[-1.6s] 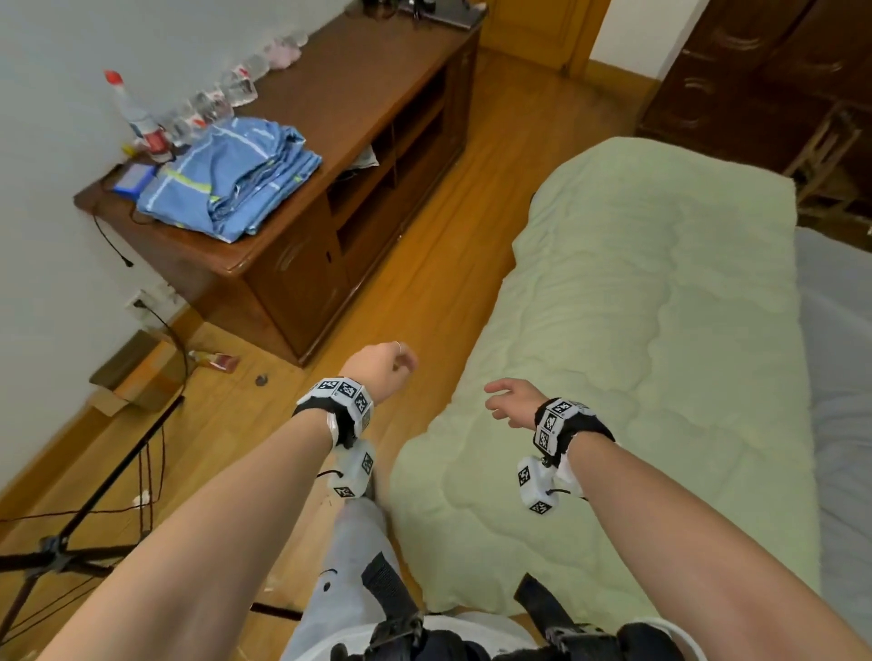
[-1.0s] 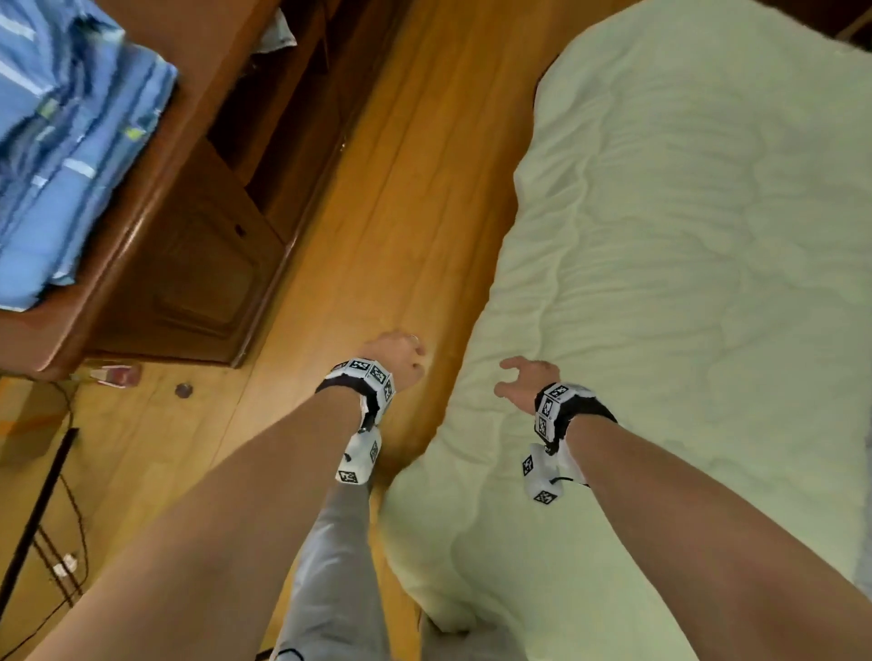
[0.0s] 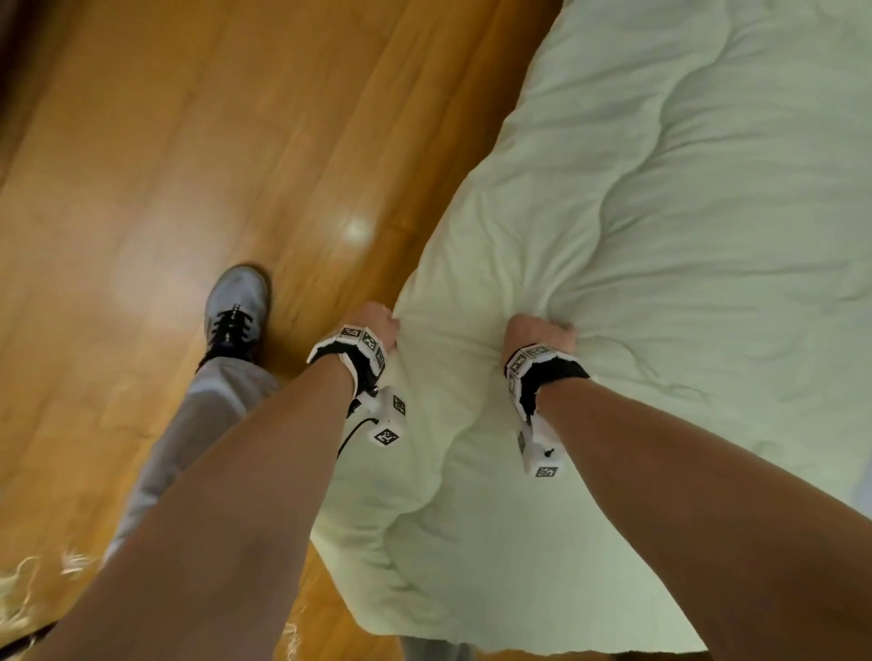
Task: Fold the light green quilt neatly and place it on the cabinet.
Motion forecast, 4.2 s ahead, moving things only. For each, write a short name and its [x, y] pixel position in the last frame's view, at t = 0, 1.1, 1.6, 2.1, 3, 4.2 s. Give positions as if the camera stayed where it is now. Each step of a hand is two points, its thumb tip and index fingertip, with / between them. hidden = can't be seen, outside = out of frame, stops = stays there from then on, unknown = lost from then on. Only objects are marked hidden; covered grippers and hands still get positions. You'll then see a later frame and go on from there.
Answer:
light green quilt: [681, 245] [817, 268] [752, 323] [752, 323] [670, 355] [830, 488]
left hand: [395, 321]/[390, 337] outside/[562, 615] outside outside outside/[772, 657] outside
right hand: [524, 349]/[517, 349] outside/[659, 627] outside outside outside outside

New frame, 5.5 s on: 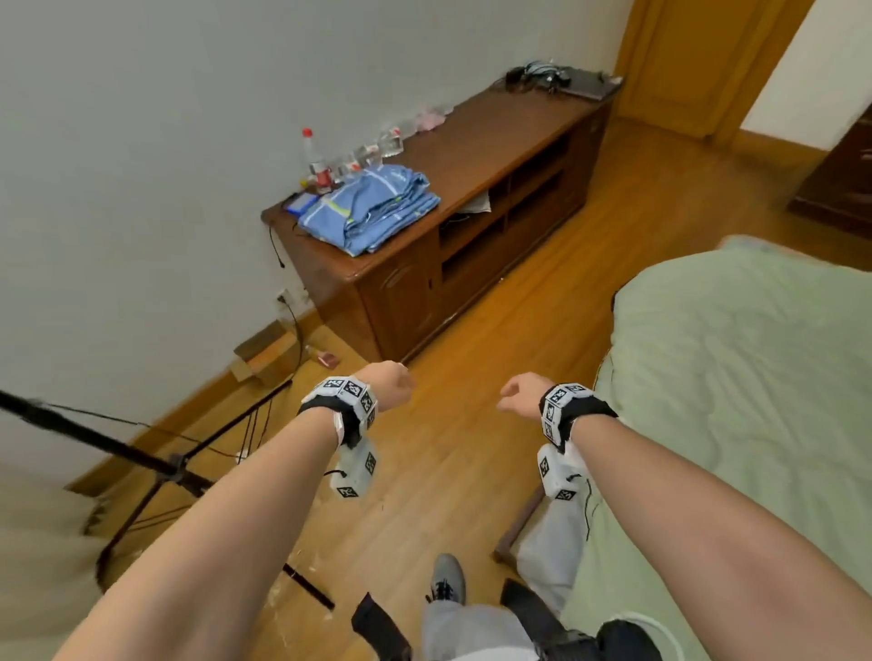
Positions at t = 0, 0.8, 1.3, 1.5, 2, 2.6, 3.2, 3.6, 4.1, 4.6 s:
light green quilt: [749, 395] [749, 395] [749, 395] [749, 395] [749, 395] [749, 395] outside outside outside outside
left hand: [407, 394]/[416, 390] [613, 133]/[621, 137] [739, 79]/[746, 84] [804, 67]/[811, 73] outside outside outside outside outside outside
right hand: [496, 411]/[501, 399] [646, 173]/[658, 181] [760, 112]/[768, 123] [831, 98]/[839, 108] outside outside outside outside outside outside

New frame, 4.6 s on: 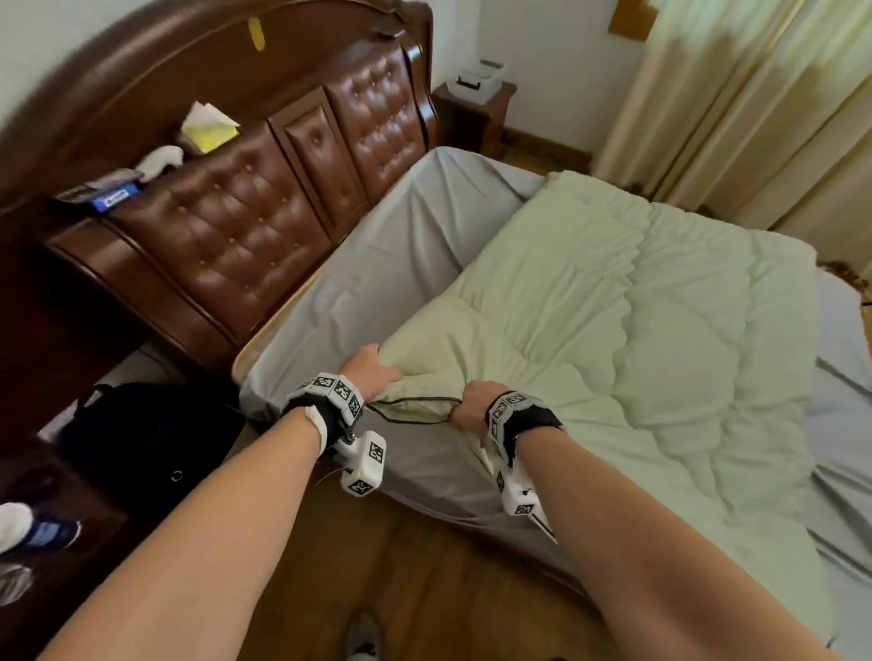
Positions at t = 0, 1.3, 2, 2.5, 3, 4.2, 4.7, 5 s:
light green quilt: [640, 361] [542, 355] [570, 374] [671, 388] [737, 396] [590, 318] stops
left hand: [401, 375]/[391, 364] [347, 388]/[346, 377] [400, 412]/[390, 394] [613, 476]/[601, 434] outside outside outside outside
right hand: [452, 414]/[468, 416] [385, 452]/[411, 405] [427, 461]/[431, 462] [597, 495]/[595, 478] outside outside outside outside

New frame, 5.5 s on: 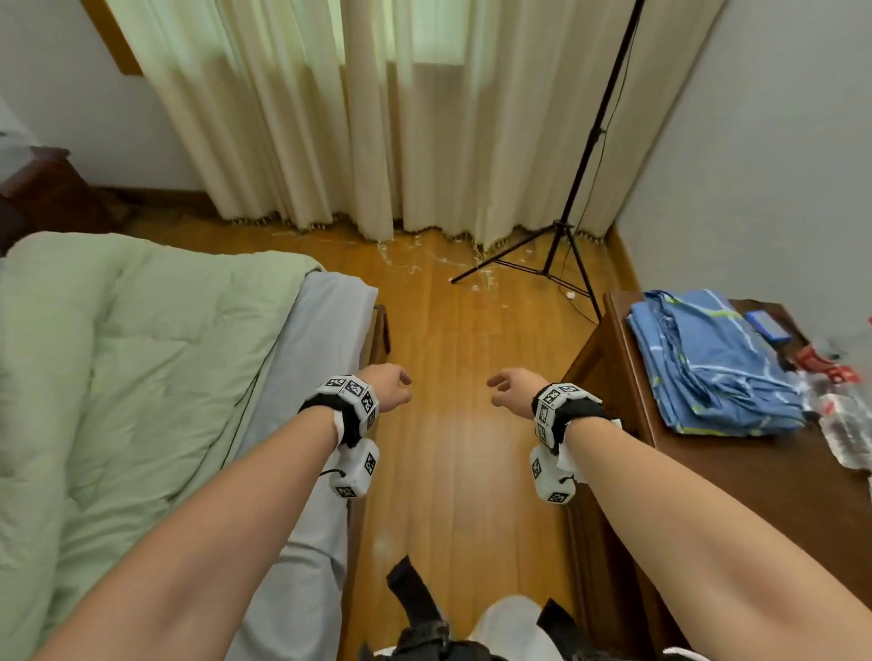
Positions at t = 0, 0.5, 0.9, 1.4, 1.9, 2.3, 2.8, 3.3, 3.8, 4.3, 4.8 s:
light green quilt: [116, 395] [116, 395] [116, 395] [116, 395] [116, 395] [116, 395] [128, 406] [165, 377] [163, 357] [152, 342] [192, 364]
left hand: [410, 393]/[407, 378] [394, 207]/[390, 206] [361, 152]/[355, 155] [290, 92]/[284, 97] [201, 105]/[194, 114] [115, 130]/[108, 140] [31, 197]/[16, 214] [22, 227]/[42, 247] [84, 188]/[92, 192] [193, 145]/[201, 155] [294, 195]/[300, 205]
right hand: [492, 400]/[489, 386] [444, 202]/[437, 202] [395, 144]/[387, 145] [319, 97]/[310, 100] [205, 92]/[194, 99] [110, 104]/[97, 112] [22, 194]/outside [40, 229]/[36, 249] [91, 164]/[74, 197] [204, 141]/[189, 173] [257, 173]/[246, 196]

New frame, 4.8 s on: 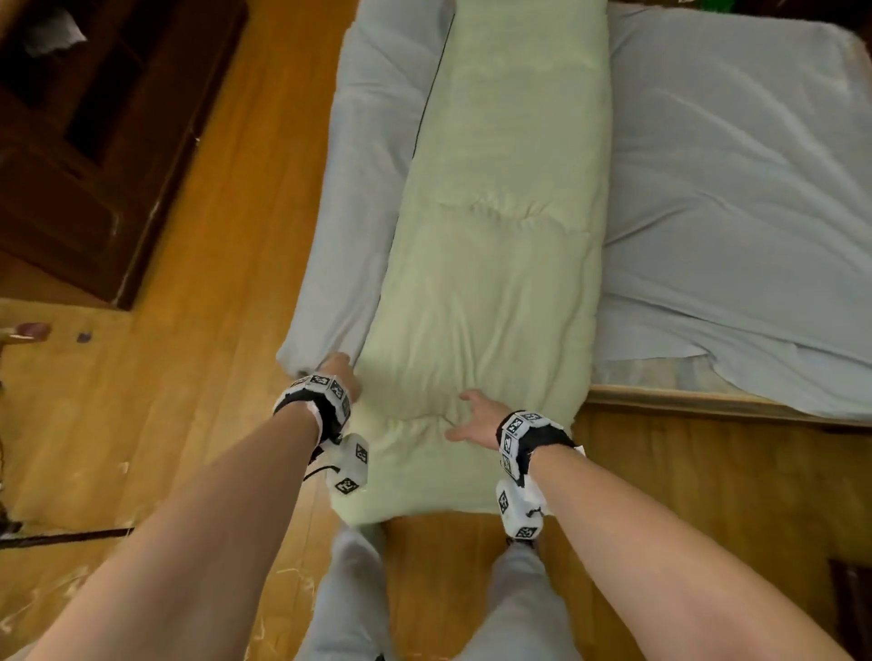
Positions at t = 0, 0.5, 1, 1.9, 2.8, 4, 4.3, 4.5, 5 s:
light green quilt: [497, 232] [518, 194] [518, 194] [521, 157] [496, 166] [492, 215] [475, 249] [465, 264] [470, 257]
left hand: [354, 380]/[348, 370] [341, 286]/[360, 281] [333, 129]/[338, 141] [467, 143]/[453, 162] [405, 158]/[404, 149] [509, 356]/[527, 327] [505, 359]/[519, 328] [503, 358]/[515, 329] [496, 354]/[514, 327]
right hand: [442, 436]/[463, 397] [411, 340]/[436, 312] [357, 209]/[397, 201] [447, 209]/[476, 203] [382, 199]/[415, 197] [532, 390]/[586, 388] [533, 381]/[584, 371] [539, 375]/[554, 388] [514, 402]/[530, 433]

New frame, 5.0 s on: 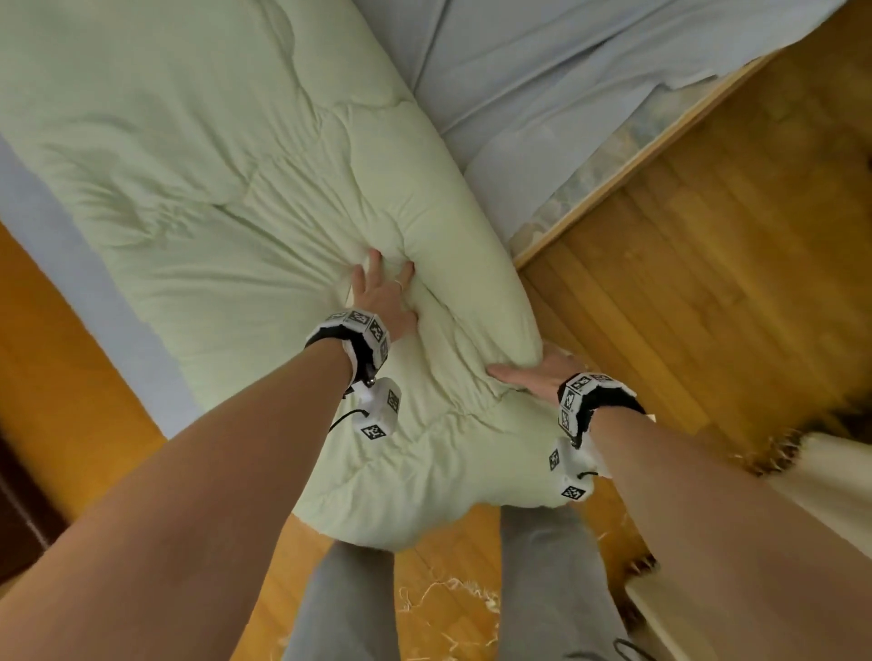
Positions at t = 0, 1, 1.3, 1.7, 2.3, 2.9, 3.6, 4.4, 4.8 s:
light green quilt: [279, 218] [276, 253] [270, 265] [308, 258] [344, 242] [358, 252] [357, 288] [261, 182] [198, 153]
left hand: [414, 314]/[407, 260] [234, 529]/[221, 500] [256, 518]/[258, 485] [326, 460]/[323, 436] [392, 453]/[377, 426] [378, 462]/[374, 452] [412, 491]/[408, 475] [430, 575]/[410, 516] outside/[468, 545]
right hand: [481, 364]/[526, 356] [284, 498]/[328, 407] [260, 461]/[319, 402] [340, 399]/[376, 370] [366, 422]/[411, 357] [416, 413]/[445, 360] [442, 552]/[502, 503] [467, 595]/[440, 583] outside/[555, 588]

